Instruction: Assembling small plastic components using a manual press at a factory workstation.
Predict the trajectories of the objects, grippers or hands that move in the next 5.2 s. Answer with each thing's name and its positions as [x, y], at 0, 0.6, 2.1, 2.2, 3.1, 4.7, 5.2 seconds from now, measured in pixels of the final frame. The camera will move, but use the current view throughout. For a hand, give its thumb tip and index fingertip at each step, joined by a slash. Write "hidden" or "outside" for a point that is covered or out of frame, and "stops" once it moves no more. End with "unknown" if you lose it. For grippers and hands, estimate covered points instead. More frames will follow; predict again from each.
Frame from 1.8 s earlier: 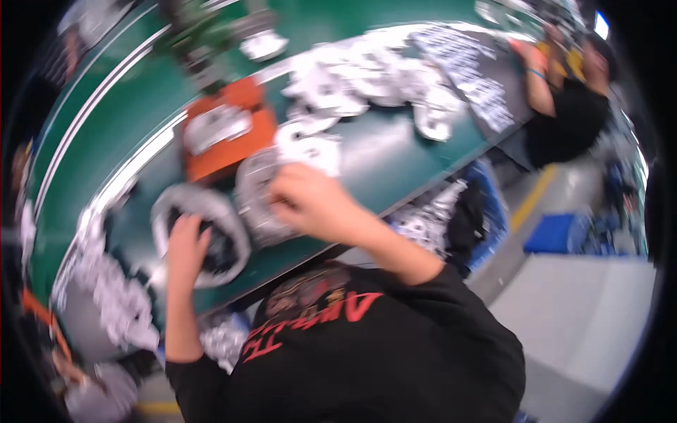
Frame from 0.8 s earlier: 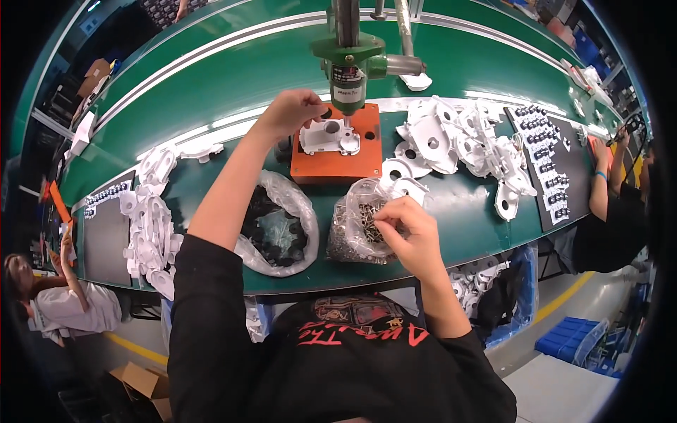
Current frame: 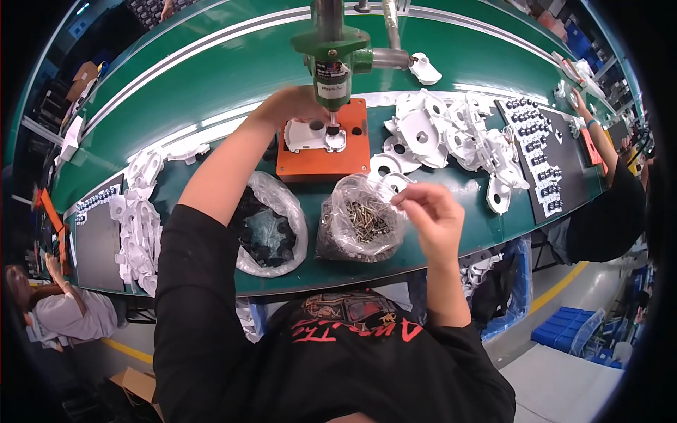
white plastic housing assembly: [314, 135] [314, 135] [314, 135] [314, 135] [314, 135] [325, 133] [278, 109]
small black plastic wheel: [332, 130] [334, 130] [334, 130] [334, 130] hidden [347, 128] hidden
small metal pin: [395, 201] [340, 116] [339, 124] hidden hidden hidden hidden
left hand: [328, 127]/[325, 122] [337, 179]/[324, 139] unknown
right hand: [403, 204]/[402, 195] [341, 122]/[342, 114] [346, 132]/[342, 121] [350, 140]/[341, 127] outside unknown

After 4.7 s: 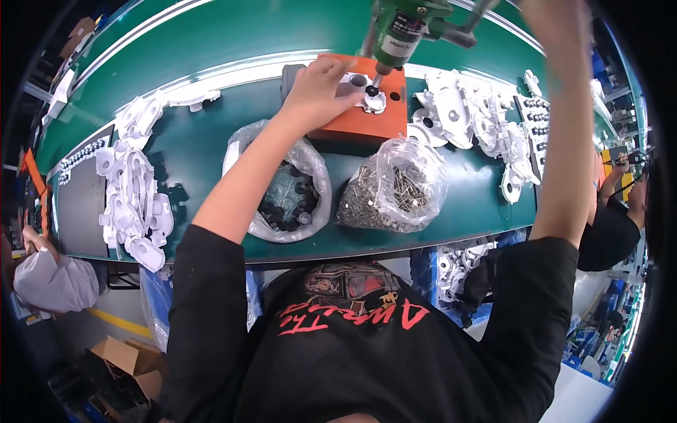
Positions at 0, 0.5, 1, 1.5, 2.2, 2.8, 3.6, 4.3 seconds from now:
white plastic housing assembly: [358, 92] [307, 60] [246, 39] stops
white plastic housing half with socket: [194, 98] [194, 98] [194, 98] [191, 113] [236, 116] [378, 160] [369, 176] [338, 91]
white plastic housing half with round hole: [452, 114] [452, 114] [442, 105] [462, 112] [413, 187] [395, 173] [375, 192] [340, 97]
left hand: [350, 97]/[336, 68] [314, 63]/[302, 36] [242, 30]/[204, 30] [197, 101]/[174, 99] [229, 123]/[224, 106] [355, 197]/[365, 159] [357, 203]/[352, 173] [332, 106]/[335, 96]

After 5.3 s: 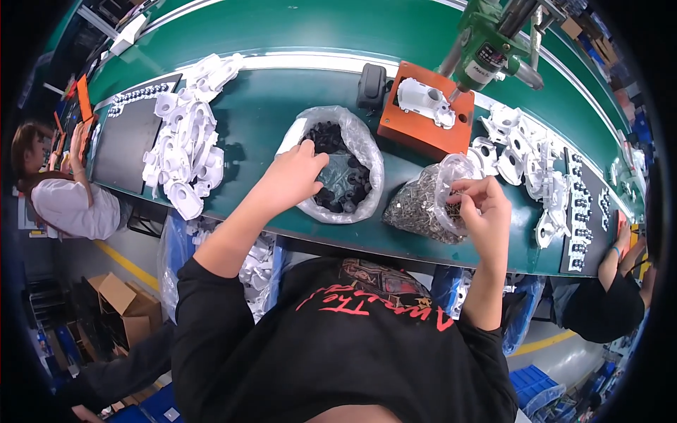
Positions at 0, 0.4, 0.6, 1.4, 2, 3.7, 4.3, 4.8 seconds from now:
metal press lever with red knob: [536, 37] [536, 37] [536, 37] [536, 37] [536, 37] [536, 37] [536, 37] [551, 52]
small black plastic wheel: hidden [317, 160] [313, 159] [359, 132] hidden [448, 105] stops
small metal pin: [453, 194] [465, 192] [467, 194] [465, 195] [503, 223] [450, 103] hidden hidden
left hand: [314, 184]/[318, 165] [309, 185]/[312, 174] [306, 184]/[309, 172] [350, 128]/[348, 124] [439, 94]/[434, 85] [419, 151]/[433, 117] [421, 151]/[434, 119] [429, 151]/[438, 117]
right hand: [463, 195]/[464, 190] [469, 194]/[471, 189] [470, 198]/[472, 192] [474, 198]/[476, 190] [513, 222]/[514, 218] [453, 102]/[454, 99] [453, 122]/[448, 108] [570, 43]/[562, 38]

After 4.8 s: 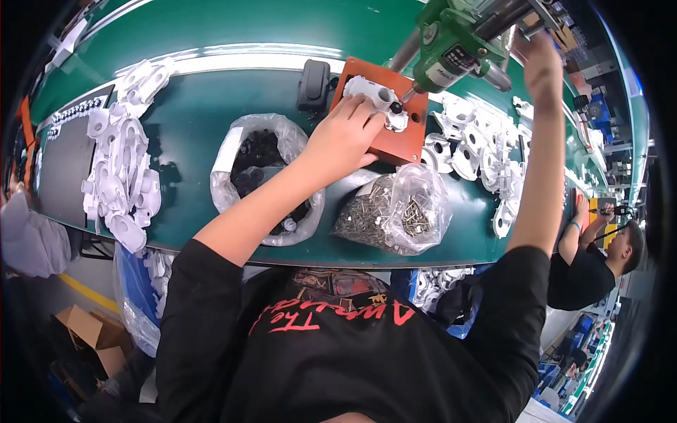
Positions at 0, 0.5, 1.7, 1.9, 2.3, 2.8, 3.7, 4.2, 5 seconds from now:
metal press lever with red knob: [509, 42] [513, 120] [512, 31] stops
white plastic housing half with socket: [376, 103] [376, 103] [315, 20] [326, 15] stops
white plastic housing half with round hole: [378, 107] [378, 107] [318, 21] [326, 19] stops
white plastic housing half with socket: hidden hidden [139, 91] [139, 91] [143, 88] [289, 96] [384, 207] [376, 202] [393, 195]
white plastic housing half with round hole: hidden hidden hidden hidden [496, 137] [464, 171] [384, 209] [378, 204] [392, 202]
left hand: [371, 153]/[379, 118] [361, 154]/[363, 116] [344, 25]/[309, 11] [342, 47]/[322, 29] [153, 96]/[149, 82] [264, 113]/[249, 70] [369, 202]/[366, 173] [366, 194]/[367, 171] [383, 228]/[367, 184]
right hand: [529, 33]/[520, 26] [425, 255]/[424, 231] [443, 127]/[443, 104] [449, 120]/[452, 107] [492, 135]/[503, 134] [480, 198]/[506, 132] [394, 216]/[396, 153] [376, 205]/[387, 154] [395, 202]/[410, 145]

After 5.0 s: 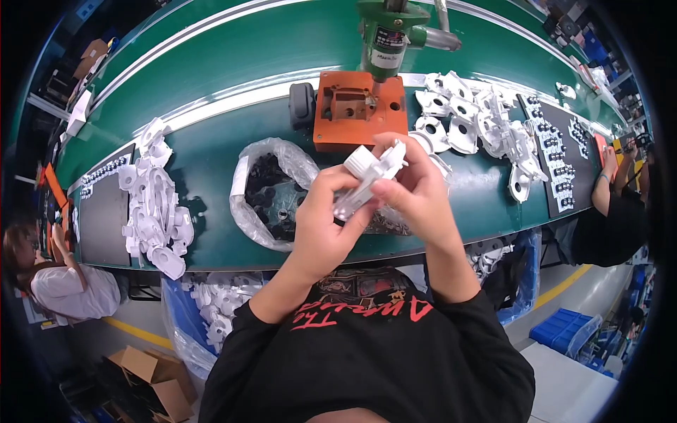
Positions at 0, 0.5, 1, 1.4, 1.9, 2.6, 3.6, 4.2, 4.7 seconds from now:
white plastic housing half with socket: [366, 174] [355, 108] stops
white plastic housing half with round hole: [376, 183] [357, 114] [359, 110] stops
small black plastic wheel: hidden hidden hidden hidden hidden [320, 124] [368, 101] stops
small metal pin: hidden hidden hidden hidden hidden [419, 190] [462, 182] [379, 98] [377, 99]
left hand: [375, 210]/[349, 172] [334, 126]/[332, 115] [353, 118]/[345, 112] [330, 130]/[329, 110] [287, 217]/[277, 206] [314, 123]/[316, 118] [365, 90]/[366, 93] [361, 139]/[353, 110] [371, 139]/[355, 113]
right hand: [372, 180]/[382, 129] [400, 204]/[395, 186] [396, 202]/[391, 183] [397, 196]/[396, 189] [401, 196]/[398, 189] [428, 189]/[423, 182] [470, 183]/[470, 175] [386, 94]/[385, 90] [381, 105]/[381, 93]

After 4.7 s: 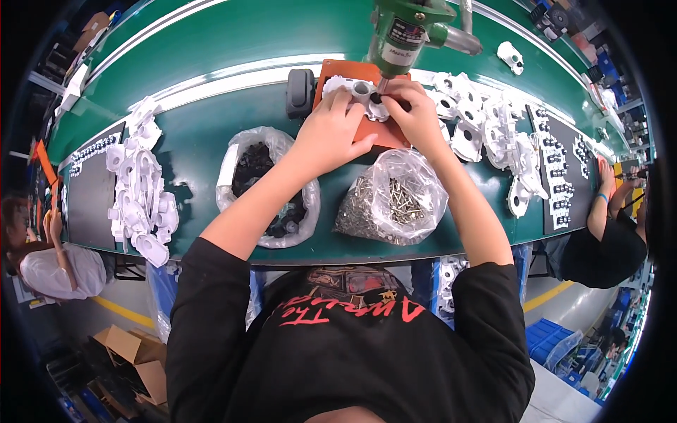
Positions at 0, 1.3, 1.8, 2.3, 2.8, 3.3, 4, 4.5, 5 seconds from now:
metal press lever with red knob: [467, 16] outside [461, 105] [488, 27] outside stops
white plastic housing half with socket: [357, 96] [357, 96] [357, 96] [357, 96] [360, 96] [293, 29] [279, 40] stops
white plastic housing half with round hole: [359, 102] [359, 102] [359, 102] [359, 102] [361, 102] [296, 33] [281, 45] stops
white plastic housing half with socket: [150, 247] [150, 247] [150, 247] [150, 247] [150, 247] [150, 247] [155, 247] [157, 227] [264, 188]
white plastic housing half with round hole: hidden hidden hidden hidden [504, 136] [506, 137] [524, 137] [418, 179] [305, 207]
left hand: [371, 136]/[357, 107] [370, 148]/[358, 112] [368, 151]/[357, 107] [370, 147]/[360, 103] [357, 101]/[350, 74] [318, 49]/[299, 30] [150, 237]/[131, 243] [153, 232]/[146, 220] [257, 220]/[257, 178]

